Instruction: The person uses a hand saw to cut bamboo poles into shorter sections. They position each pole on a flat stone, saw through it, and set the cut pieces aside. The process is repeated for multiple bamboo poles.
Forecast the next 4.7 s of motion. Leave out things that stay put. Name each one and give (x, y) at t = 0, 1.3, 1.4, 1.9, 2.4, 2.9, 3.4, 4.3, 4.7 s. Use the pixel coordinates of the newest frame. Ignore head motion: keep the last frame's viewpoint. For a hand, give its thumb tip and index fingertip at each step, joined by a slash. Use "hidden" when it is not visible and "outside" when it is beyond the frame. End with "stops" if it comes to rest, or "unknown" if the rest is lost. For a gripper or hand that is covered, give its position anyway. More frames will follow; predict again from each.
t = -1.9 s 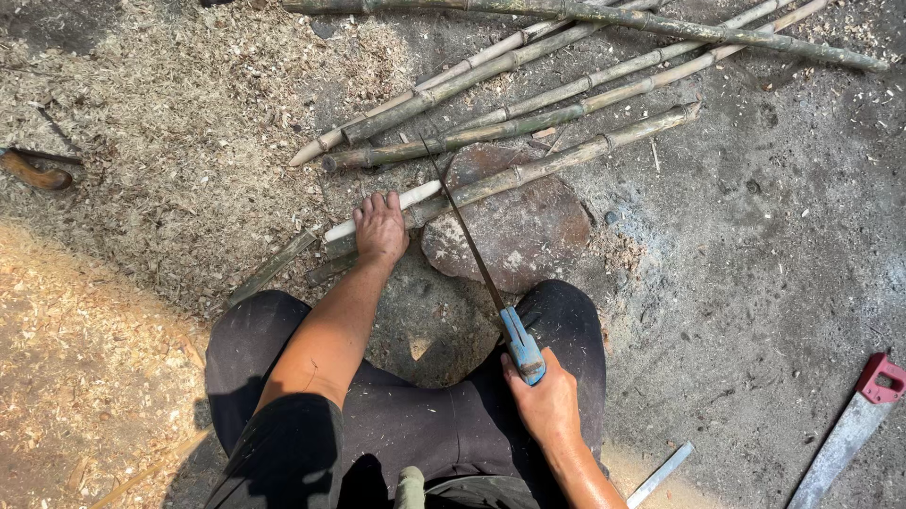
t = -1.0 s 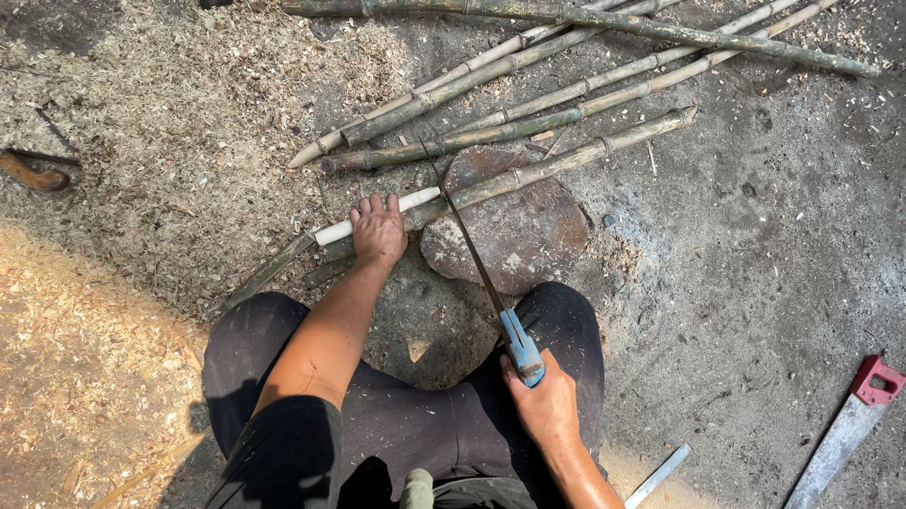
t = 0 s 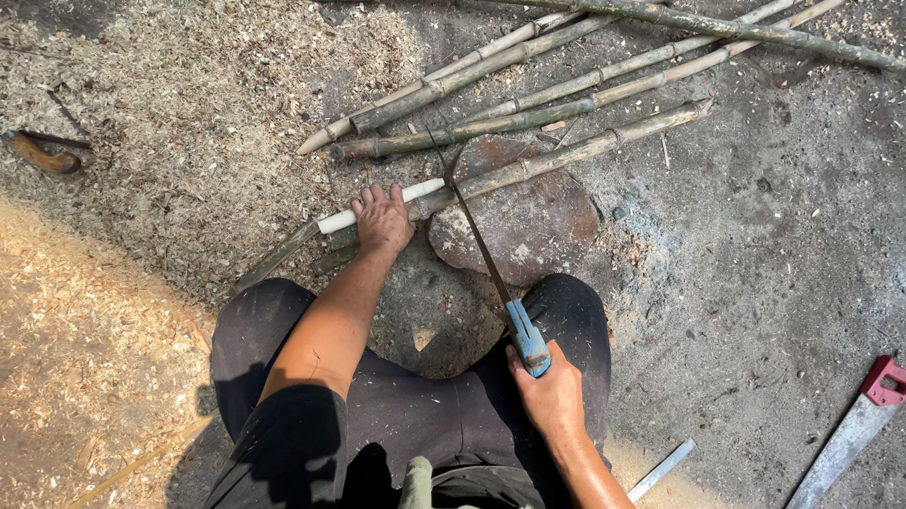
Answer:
hand saw with blue handle: (500, 283) (503, 287) (482, 247) (482, 254) (489, 287) (473, 225) (485, 249) (498, 277) (496, 277)
long pale bamboo pole: (558, 160) (543, 159) (541, 154) (542, 148) (546, 165) (548, 149) stops
left hand: (394, 225)/(392, 196) (409, 220)/(421, 199) (409, 223)/(421, 196) (406, 220)/(417, 193) (405, 217)/(420, 193) (412, 221)/(426, 204) (410, 223)/(424, 198) (417, 219)/(424, 207) (419, 224)/(424, 212)
right hand: (510, 353)/(530, 364) (516, 357)/(540, 358) (505, 333)/(527, 334) (501, 328)/(522, 328) (497, 329)/(524, 314) (497, 304)/(520, 306) (501, 326)/(523, 331) (513, 358)/(536, 350) (507, 349)/(531, 349)

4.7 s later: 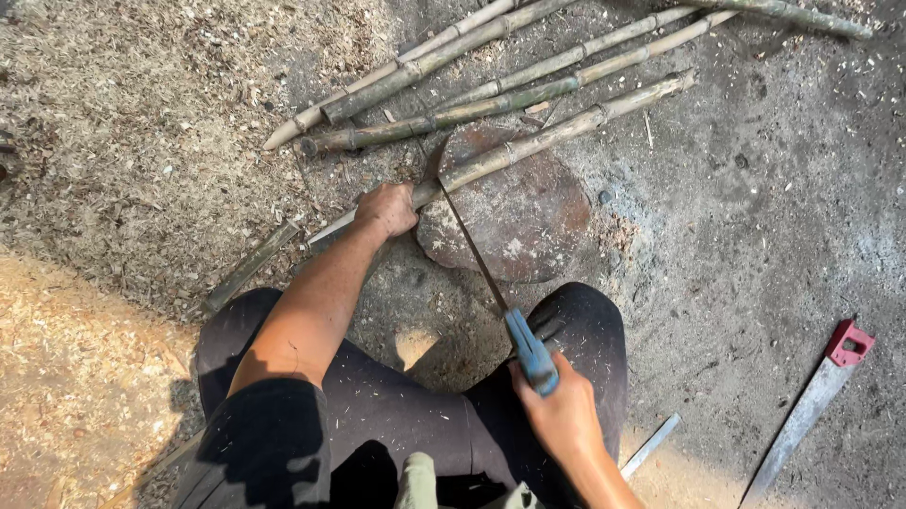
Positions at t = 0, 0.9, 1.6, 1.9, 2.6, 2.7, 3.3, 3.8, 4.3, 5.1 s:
hand saw with blue handle: (495, 290) (514, 358) (474, 236) (470, 229) (515, 332) (484, 256) (477, 242) (498, 280) (517, 328) (494, 279)
long pale bamboo pole: (542, 139) (541, 164) (548, 134) (545, 130) (544, 144) (540, 128) stops
right hand: (512, 367)/(534, 363) (523, 408)/(546, 396) (500, 325)/(519, 326) (490, 310)/(514, 310) (526, 392)/(544, 381) (505, 332)/(527, 334) (504, 321)/(524, 317) (517, 353)/(540, 341) (527, 380)/(547, 364) (519, 361)/(541, 361)

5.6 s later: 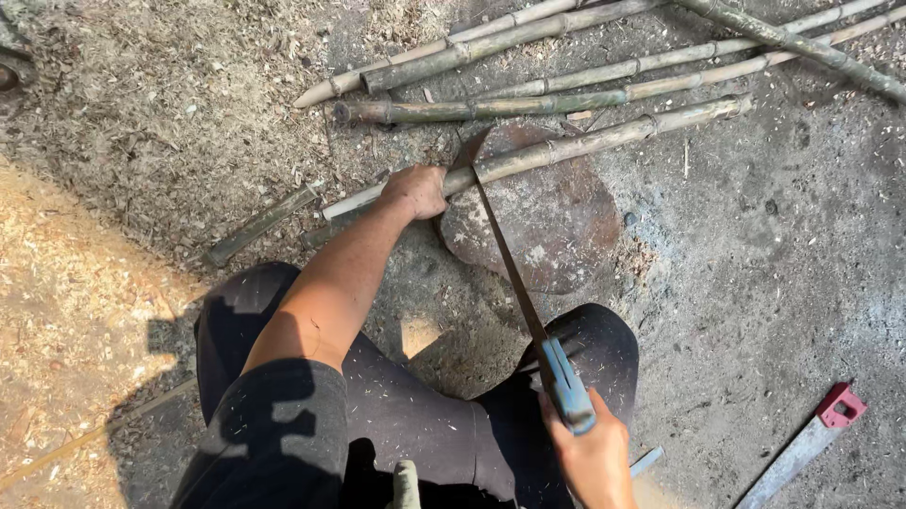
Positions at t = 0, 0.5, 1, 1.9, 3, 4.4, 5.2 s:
hand saw with blue handle: (534, 322) (539, 342) (538, 333) (539, 330) (496, 222) (534, 342) (507, 253)
long pale bamboo pole: (587, 143) (579, 149) (680, 153) (732, 154) (712, 156) (743, 174) (726, 170)
right hand: (542, 389)/(564, 374) (543, 399)/(570, 383) (541, 381)/(560, 374) (540, 399)/(562, 398) (508, 300)/(527, 300) (536, 401)/(559, 382) (517, 344)/(535, 342)

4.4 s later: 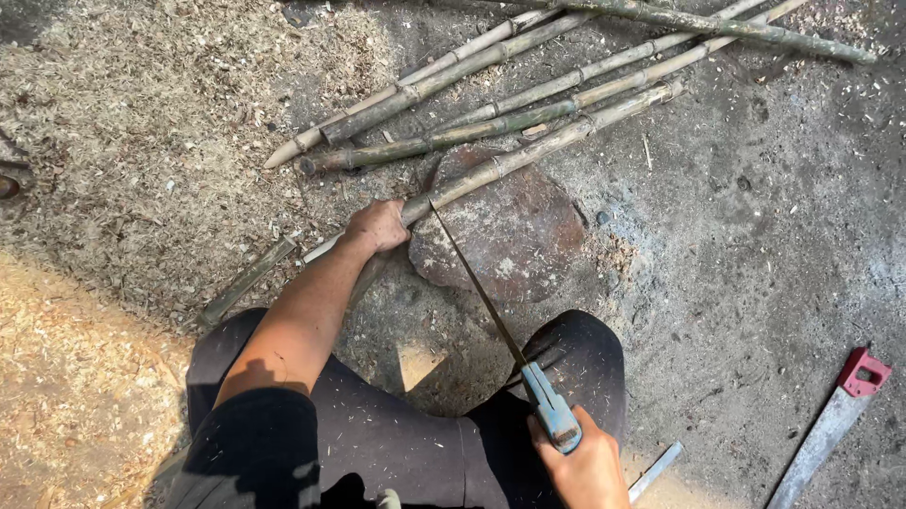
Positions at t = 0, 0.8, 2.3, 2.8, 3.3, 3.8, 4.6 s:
hand saw with blue handle: (512, 346) (473, 270) (476, 274) (478, 279) (490, 301) (480, 309) (606, 343)
long pale bamboo pole: (535, 150) (533, 150) (570, 155) (559, 153) (559, 153) (559, 153) (560, 101)
short cut bamboo section: hidden hidden (391, 225) (399, 242) (402, 255) (369, 88) (426, 127)
left hand: (400, 236)/(399, 216) (395, 231)/(399, 211) (399, 232)/(403, 200) (421, 230)/(399, 212) (401, 202)/(396, 205) (384, 113)/(362, 92) (439, 148)/(428, 109)
right hand: (522, 401)/(544, 381) (499, 352)/(518, 348) (498, 350)/(520, 346) (496, 344)/(520, 346) (508, 369)/(534, 363) (494, 391)/(521, 384) (634, 453)/(634, 443)

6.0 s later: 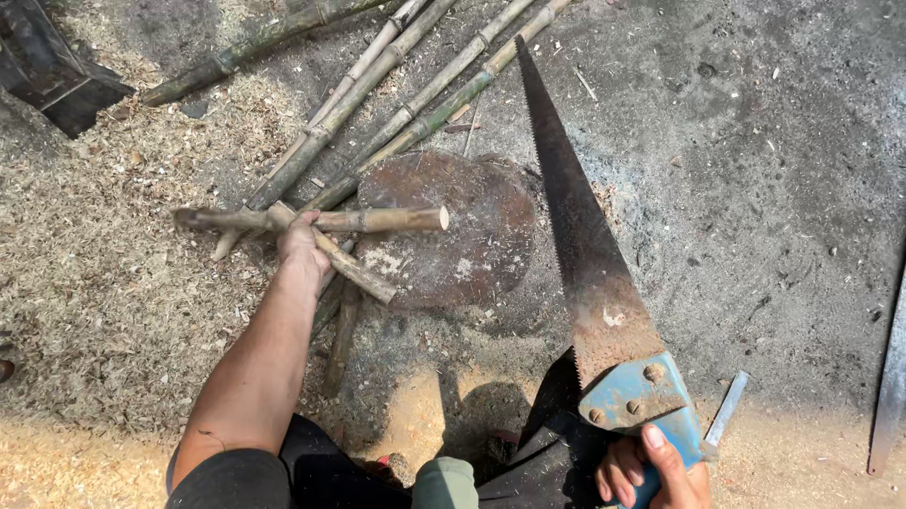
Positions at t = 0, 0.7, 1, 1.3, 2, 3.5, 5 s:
hand saw with blue handle: (602, 297) (575, 260) (539, 295) (558, 281) (554, 272) (500, 216) (520, 215)
long pale bamboo pole: (326, 221) (478, 158) (473, 196) (474, 187) (471, 180) (479, 185) (503, 176)
short cut bamboo section: (333, 254) (384, 190) (397, 235) (406, 223) (410, 206) (426, 195) (439, 201)
left hand: (308, 208)/(315, 208) (444, 193)/(443, 169) (451, 202)/(442, 202) (454, 221)/(439, 196) (465, 221)/(447, 178) (476, 213)/(452, 172) (474, 215)/(450, 179)
right hand: (652, 426)/(625, 395) (598, 345)/(609, 362) (562, 362)/(576, 366) (580, 348)/(591, 351) (577, 355)/(589, 358) (517, 275)/(533, 287) (542, 269)/(561, 275)

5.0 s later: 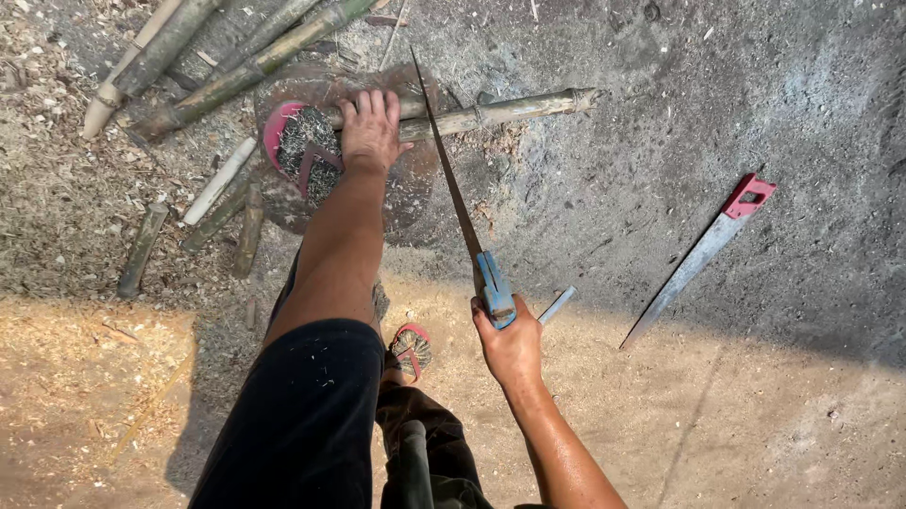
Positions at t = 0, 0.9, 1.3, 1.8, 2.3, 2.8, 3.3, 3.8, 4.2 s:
hand saw with blue handle: (467, 226) (451, 174) (453, 206) (469, 234) (469, 249) (472, 255) (463, 255) (463, 238) (465, 251)
long pale bamboo pole: (460, 120) (459, 124) (461, 124) (452, 124) (445, 143) (447, 133) (456, 139) (459, 125) (455, 134)
left hand: (414, 151)/(390, 93) (412, 148)/(400, 95) (408, 146)/(398, 95) (422, 152)/(396, 73) (404, 146)/(415, 123) (426, 147)/(405, 128) (404, 144)/(407, 124) (394, 132)/(400, 117) (405, 138)/(404, 121)
right hand: (474, 312)/(492, 310) (464, 266)/(478, 275) (462, 287)/(482, 293) (481, 329)/(494, 326) (477, 337)/(495, 330) (476, 343)/(501, 333) (459, 312)/(482, 319) stops

